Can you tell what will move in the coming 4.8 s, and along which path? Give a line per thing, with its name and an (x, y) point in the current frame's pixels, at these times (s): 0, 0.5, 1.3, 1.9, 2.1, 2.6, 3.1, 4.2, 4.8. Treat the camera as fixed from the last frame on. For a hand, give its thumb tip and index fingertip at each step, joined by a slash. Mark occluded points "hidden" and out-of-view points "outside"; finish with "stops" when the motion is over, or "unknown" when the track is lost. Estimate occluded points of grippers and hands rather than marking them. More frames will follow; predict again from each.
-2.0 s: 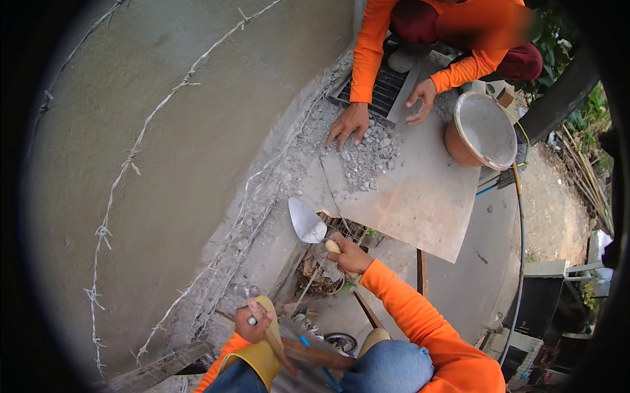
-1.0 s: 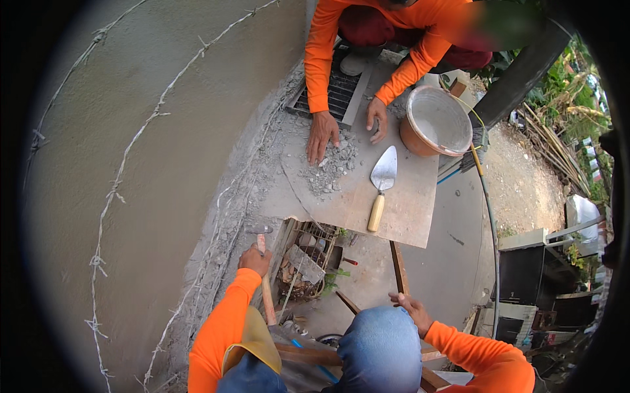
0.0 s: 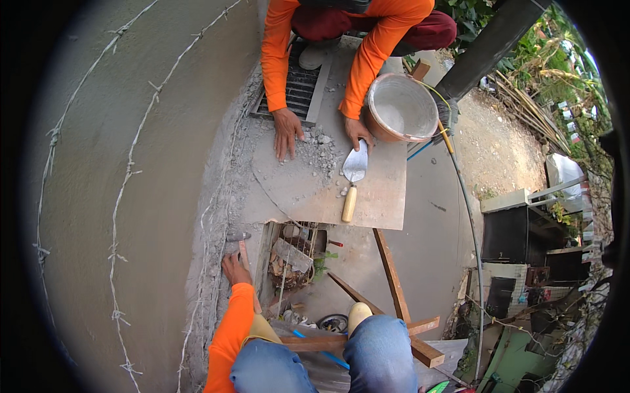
left hand: (241, 264)/(235, 251) (250, 305)/(251, 293) outside outside outside unknown
right hand: (422, 361)/(413, 361) outside unknown

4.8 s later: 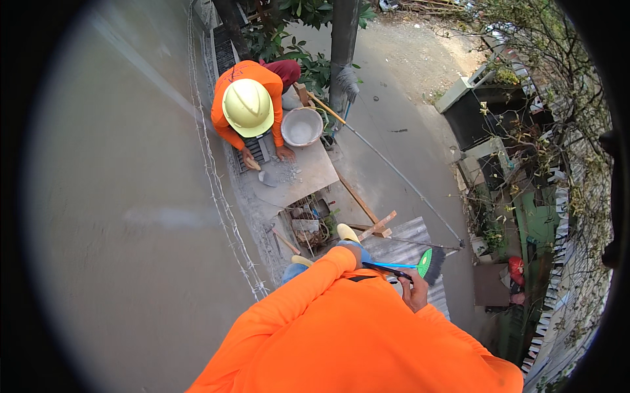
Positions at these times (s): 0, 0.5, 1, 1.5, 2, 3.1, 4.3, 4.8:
hammer with wooden handle: (283, 241) (283, 241) (283, 241) (283, 241) (283, 241) (291, 225) (277, 242) (278, 240)
steel chisel: hidden hidden (277, 246) (277, 246) (277, 246) (287, 251) (292, 275) (289, 258)
left hand: (360, 265)/(352, 261) (371, 256)/(370, 257) (370, 271)/(370, 273) (298, 256)/(295, 254) (289, 254)/(288, 251) (289, 255)/(292, 253) (295, 272)/(291, 271) (284, 256)/(285, 253)
right hand: (402, 278)/(402, 273) (389, 278)/(387, 266) (382, 278)/(387, 269) (340, 224)/(344, 224) (295, 238)/(293, 235) (301, 224)/(294, 222) (269, 229)/(267, 223) (282, 247)/(279, 244)

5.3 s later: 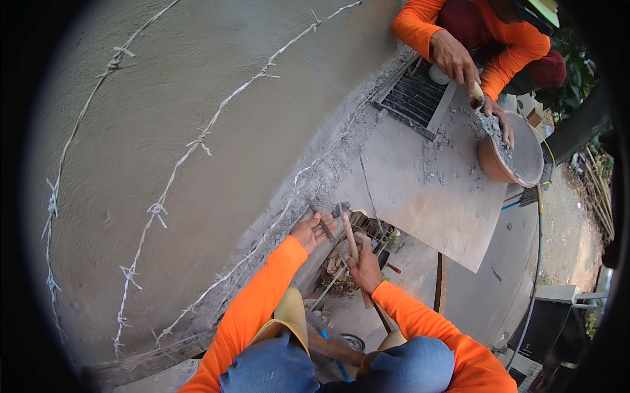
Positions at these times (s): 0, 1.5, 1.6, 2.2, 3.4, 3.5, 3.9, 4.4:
hammer with wooden handle: (352, 245) (390, 179) (403, 180) (351, 221) (348, 214) (372, 209) (365, 234) (340, 236)
steel chisel: (321, 222) (323, 175) (322, 176) (316, 185) (315, 185) (315, 185) (326, 217) (307, 201)
left hand: (318, 215)/(322, 214) (313, 178)/(322, 170) (313, 178)/(322, 170) (314, 182)/(321, 181) (307, 182)/(313, 181) (306, 182)/(313, 180) (327, 214)/(332, 216) (298, 197)/(305, 196)
right hand: (348, 256)/(354, 247) (381, 200)/(374, 205) (393, 197)/(379, 202) (351, 233)/(356, 239) (344, 229)/(348, 230) (359, 222)/(360, 223) (357, 243)/(356, 251) (340, 249)/(343, 249)

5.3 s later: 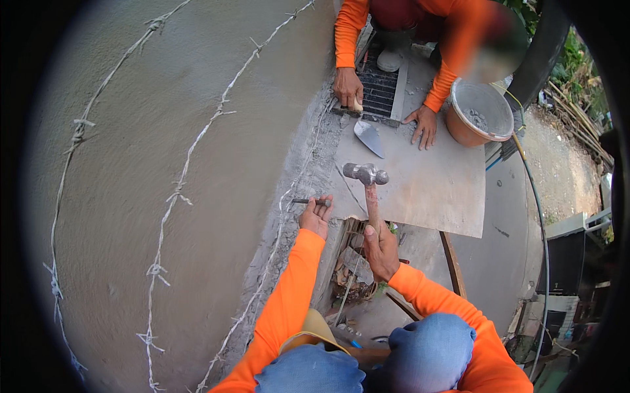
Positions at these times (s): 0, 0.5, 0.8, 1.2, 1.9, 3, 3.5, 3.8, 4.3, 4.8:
hammer with wooden handle: (373, 211) (354, 209) (361, 206) (368, 211) (370, 212) (379, 245) (372, 259) (360, 261) (323, 262) (339, 250)
steel chisel: (311, 201) (305, 192) (303, 194) (317, 210) (313, 196) (305, 209) (302, 222) (317, 255) (290, 294) (286, 320)
left hand: (309, 198)/(317, 198) (301, 189)/(313, 184) (298, 190)/(310, 184) (320, 206)/(327, 208) (312, 191)/(321, 187) (299, 204)/(303, 205) (301, 215)/(306, 218) (322, 261)/(325, 265) (299, 303)/(300, 312) (293, 327)/(296, 334)
right hand: (369, 230)/(366, 233) (349, 219)/(352, 225) (353, 220)/(353, 226) (361, 223)/(358, 232) (361, 221)/(361, 231) (375, 251)/(373, 263) (367, 265)/(365, 275) (358, 261)/(358, 275) (316, 252)/(319, 264) (332, 247)/(333, 259)

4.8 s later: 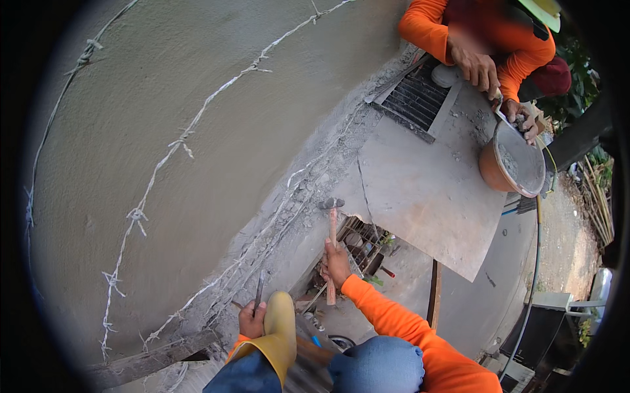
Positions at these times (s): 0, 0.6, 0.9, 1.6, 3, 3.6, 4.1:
hammer with wooden handle: (333, 244) (334, 228) (339, 240) (345, 229) (366, 248) (346, 224) (353, 230)
steel chisel: (258, 296) (283, 265) (283, 248) (270, 238) (311, 204) (303, 192) (308, 198)
left hand: (262, 305)/(263, 312) (281, 278)/(272, 274) (280, 260)/(273, 252) (271, 257)/(270, 254) (312, 199)/(321, 202) (305, 185)/(315, 187) (308, 191)/(317, 196)
right hand: (327, 239)/(324, 251) (326, 230)/(330, 238) (334, 241)/(333, 255) (342, 223)/(337, 236) (362, 255)/(361, 267) (346, 228)/(344, 243) (347, 231)/(346, 243)

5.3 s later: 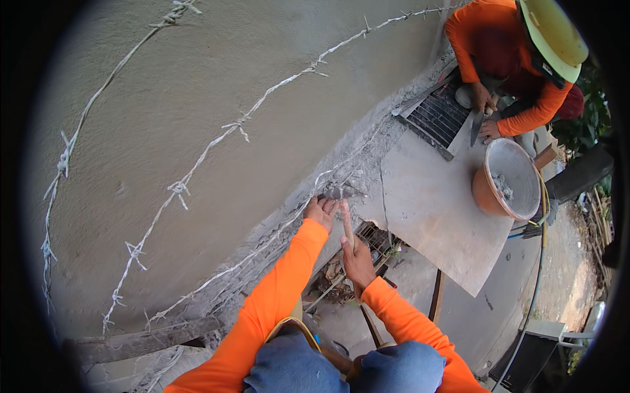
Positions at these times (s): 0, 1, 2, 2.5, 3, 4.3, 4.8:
hammer with wooden handle: (348, 231) (364, 222) (367, 222) (385, 213) (358, 222) (344, 230) (360, 244)
steel chisel: (319, 197) (324, 197) (328, 190) (327, 191) (324, 193) (317, 198) (313, 223)
left hand: (311, 197)/(318, 196) (324, 193)/(326, 195) (321, 186)/(326, 185) (325, 187)/(329, 184) (323, 190)/(328, 189) (310, 196)/(318, 194) (317, 226)/(321, 233)
right hand: (345, 237)/(345, 244) (359, 230)/(356, 234) (362, 230)/(360, 240) (374, 223)/(367, 230) (356, 232)/(358, 241) (341, 244)/(344, 247) (353, 251)/(351, 261)

